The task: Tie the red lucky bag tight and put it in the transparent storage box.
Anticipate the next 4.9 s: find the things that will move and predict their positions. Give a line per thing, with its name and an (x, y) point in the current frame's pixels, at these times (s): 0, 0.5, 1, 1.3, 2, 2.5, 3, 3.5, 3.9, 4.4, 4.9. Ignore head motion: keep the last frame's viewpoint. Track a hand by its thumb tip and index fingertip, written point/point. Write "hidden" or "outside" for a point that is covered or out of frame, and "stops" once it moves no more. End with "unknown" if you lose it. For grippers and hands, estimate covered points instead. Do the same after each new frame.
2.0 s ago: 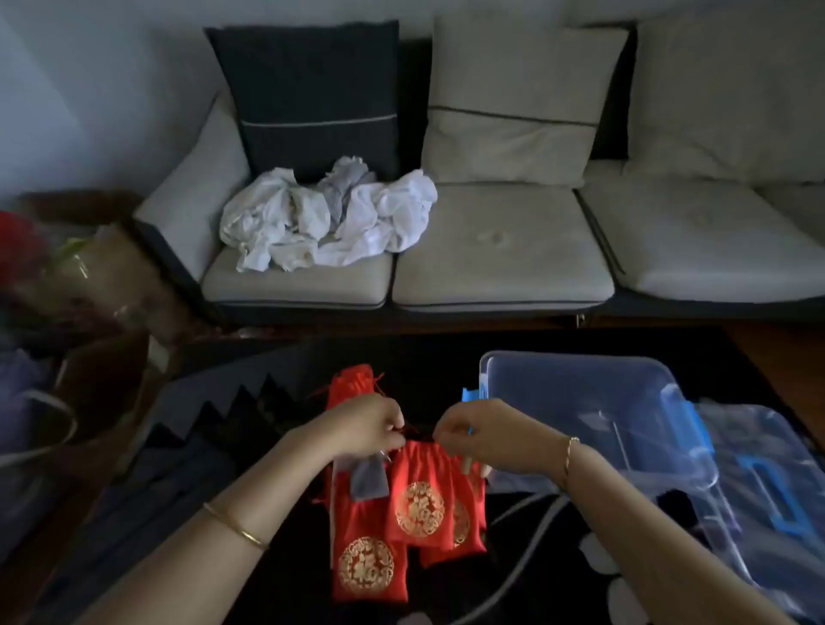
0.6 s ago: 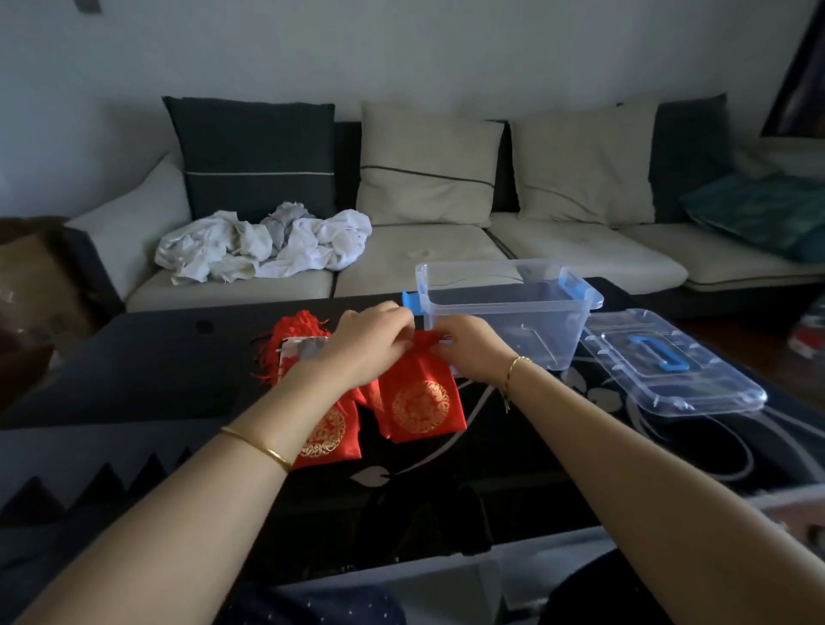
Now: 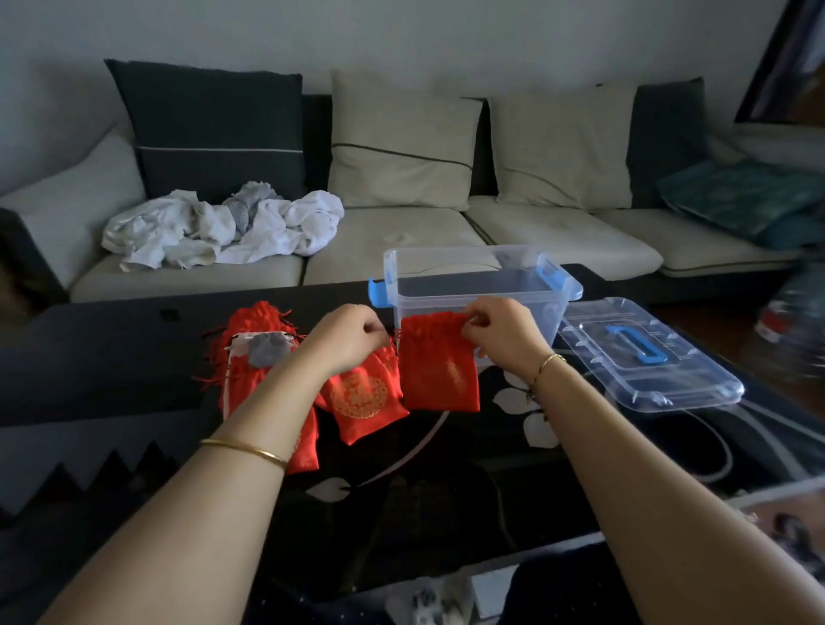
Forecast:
red drawstring lucky bag: (438, 362) (428, 377) (435, 372) (433, 372) (431, 367) (408, 401) (418, 411) (403, 394) (417, 422) (412, 387) (426, 392)
left hand: (385, 331)/(384, 341) (367, 351)/(370, 362) (379, 354)/(380, 365) (360, 342)/(365, 352) (324, 314)/(326, 351) (397, 283)/(421, 297) (426, 311)/(434, 315) (408, 317)/(417, 308) (409, 316)/(432, 286) (398, 303)/(406, 305) (388, 298)/(402, 323)
right hand: (465, 326)/(460, 325) (461, 337)/(454, 345) (480, 333)/(468, 336) (482, 336)/(490, 357) (520, 326)/(520, 325) (451, 271)/(441, 293) (435, 292)/(418, 324) (419, 338)/(424, 367) (414, 328)/(401, 338) (442, 307)/(429, 324) (460, 337)/(455, 351)

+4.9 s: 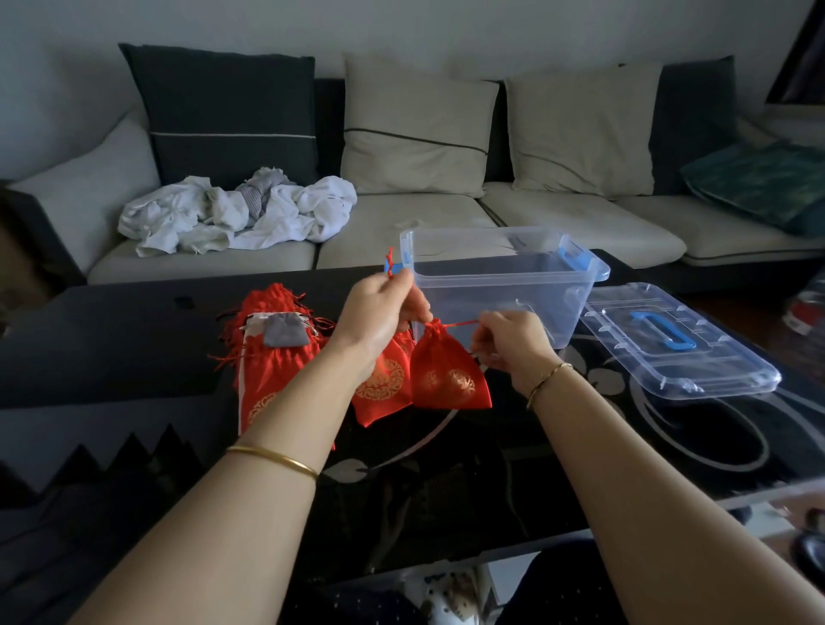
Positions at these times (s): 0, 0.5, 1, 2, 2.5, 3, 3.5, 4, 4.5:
red drawstring lucky bag: (446, 372) (466, 389) (446, 384) (456, 375) (435, 361) (441, 306) (458, 233) (461, 321) (461, 321)
left hand: (407, 275)/(422, 299) (441, 308)/(441, 321) (419, 303)/(425, 312) (423, 304)/(418, 306) (398, 294)/(401, 301) (392, 281)/(401, 282) (389, 258)/(396, 263) (379, 337)/(378, 331) (383, 325)/(381, 324)
right hand: (481, 318)/(476, 331) (454, 287)/(441, 310) (427, 326)/(425, 317) (446, 311)/(443, 318) (423, 340)/(453, 305) (442, 324)/(457, 310) (468, 230)/(474, 223) (464, 265)/(465, 283) (420, 313)/(412, 303)

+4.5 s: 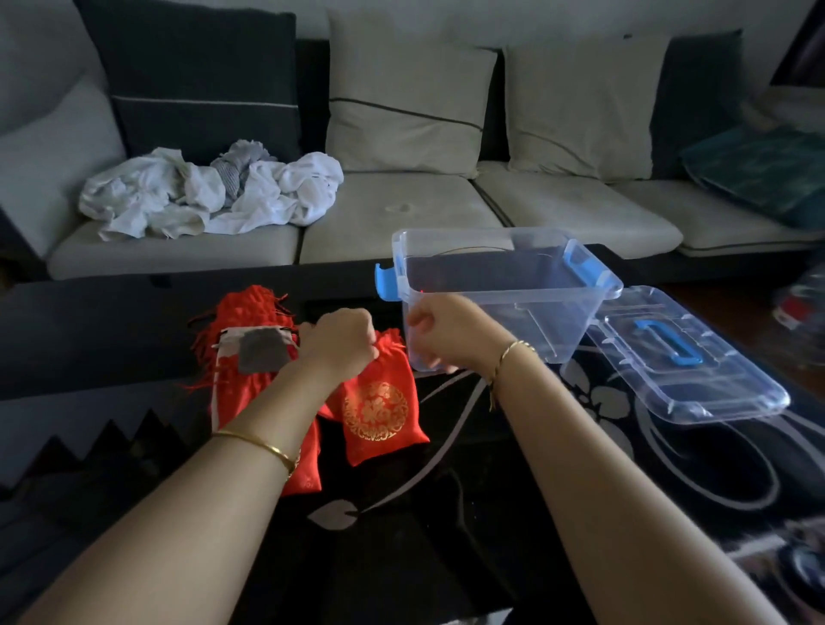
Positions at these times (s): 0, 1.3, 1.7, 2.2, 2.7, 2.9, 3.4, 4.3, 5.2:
red drawstring lucky bag: (379, 405) (446, 399) (444, 389) (442, 432) (438, 416) (439, 415) (447, 438) (436, 432) (433, 428)
left hand: (374, 343)/(372, 343) (368, 333)/(372, 360) (394, 278)/(406, 303) (469, 332)/(467, 339) (453, 337)/(456, 338) (455, 352)/(471, 344) (455, 338)/(478, 307) (447, 334)/(455, 352) (441, 336)/(444, 341)
right hand: (417, 338)/(406, 323) (518, 346)/(522, 369) (534, 308)/(527, 328) (494, 282)/(474, 319) (456, 370)/(472, 398) (484, 332)/(463, 345) (455, 349)/(437, 363) (491, 310)/(492, 329) (444, 363)/(447, 350)

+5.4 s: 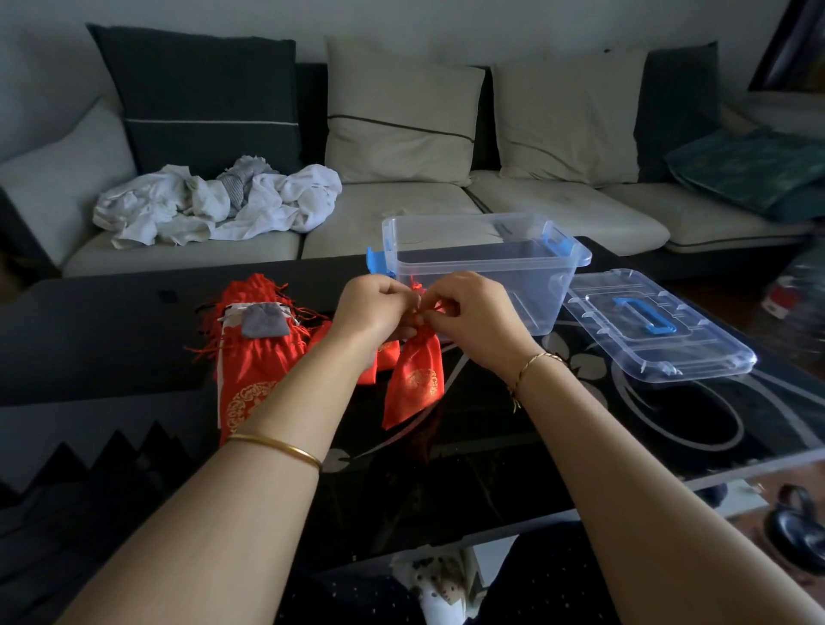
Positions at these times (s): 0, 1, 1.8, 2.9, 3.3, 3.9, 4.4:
red drawstring lucky bag: (415, 380) (444, 360) (425, 343) (438, 300) stops
red drawstring lucky bag: (366, 371) (366, 371) (366, 371) (349, 363) (360, 358) (394, 350) (432, 360)
left hand: (417, 298)/(419, 300) (435, 303)/(431, 297) (404, 288)/(411, 295) (326, 324)/(328, 319) (341, 336)/(330, 325) (382, 308)/(359, 284) (400, 330)/(387, 307)
right hand: (425, 312)/(423, 306) (439, 304)/(436, 313) (434, 351)/(451, 321) (443, 264)/(441, 273) (419, 289)/(421, 301) (408, 320)/(406, 318) (443, 323)/(437, 314)

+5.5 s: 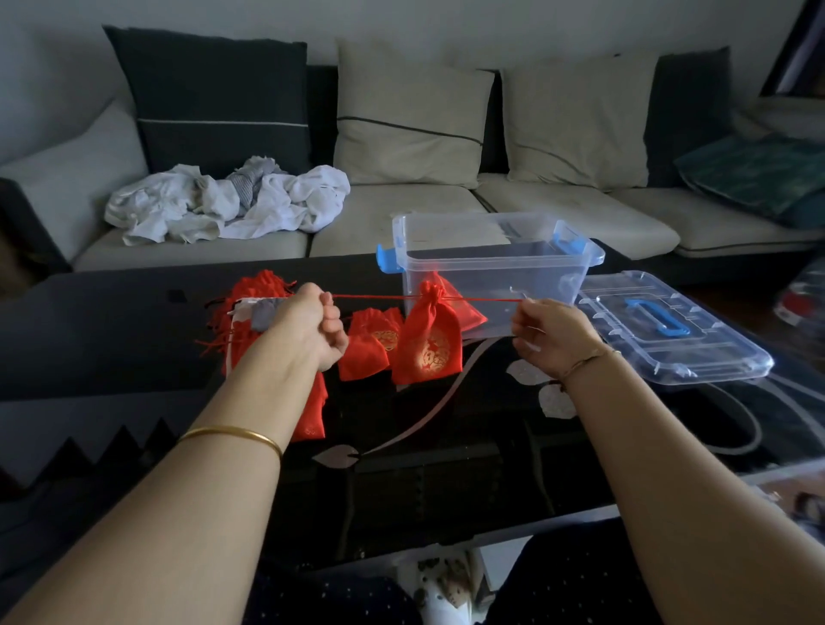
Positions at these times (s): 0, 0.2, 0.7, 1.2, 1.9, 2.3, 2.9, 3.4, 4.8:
red drawstring lucky bag: (428, 339) (433, 332) (440, 359) (442, 361) (406, 392) (412, 381) (431, 365) (430, 347) (444, 357)
left hand: (328, 301)/(335, 297) (341, 278)/(343, 277) (451, 287)/(457, 285) (443, 274)/(453, 276) (440, 290)/(456, 269) (440, 276)/(453, 245) (425, 272)/(437, 274) (350, 282)/(375, 292) (425, 292)/(430, 301)
right hand: (517, 303)/(517, 308) (522, 297)/(521, 299) (451, 250)/(447, 261) (454, 266)/(443, 291) (443, 288)/(429, 299) (430, 296)/(418, 296) (464, 268)/(468, 299) (480, 307)/(494, 309) (426, 314)/(432, 307)

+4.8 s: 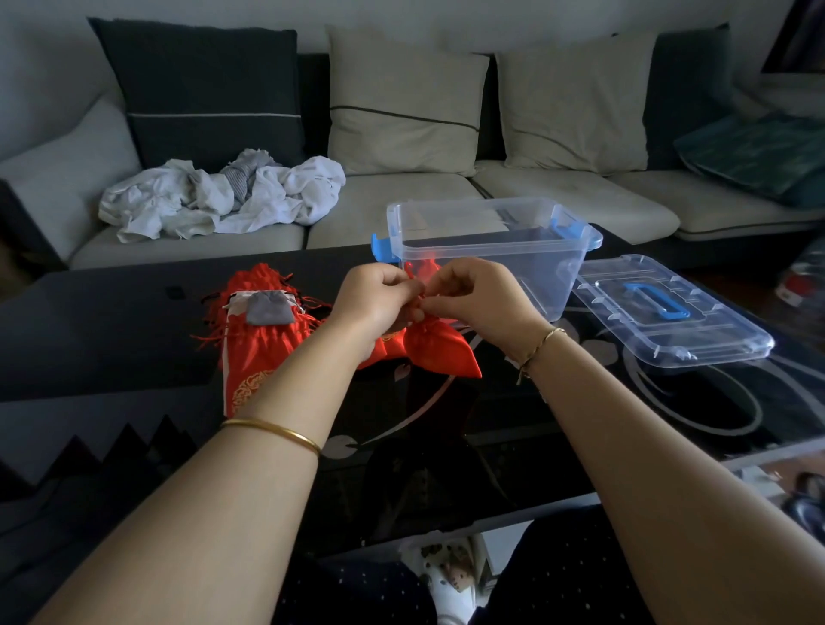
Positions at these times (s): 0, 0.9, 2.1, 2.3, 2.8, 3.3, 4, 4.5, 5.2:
red drawstring lucky bag: (441, 345) (425, 366) (437, 348) (433, 344) (438, 318) (433, 210) (419, 284) stops
red drawstring lucky bag: (387, 347) (387, 347) (387, 347) (387, 347) (387, 347) (387, 347) (375, 338) (414, 350) (419, 355)
left hand: (420, 281)/(425, 290) (411, 286)/(420, 282) (412, 278)/(412, 291) (405, 278)/(410, 296) (397, 245)/(400, 247) (363, 302)/(365, 299) (356, 312)/(361, 291) (409, 321)/(403, 281) (405, 327)/(409, 331)
right hand: (421, 303)/(427, 296) (424, 292)/(424, 294) (457, 291)/(455, 292) (442, 294)/(442, 283) (466, 300)/(460, 295) (466, 209)/(465, 200) (440, 210)/(428, 213) (430, 329)/(422, 325) (443, 341)/(425, 335)

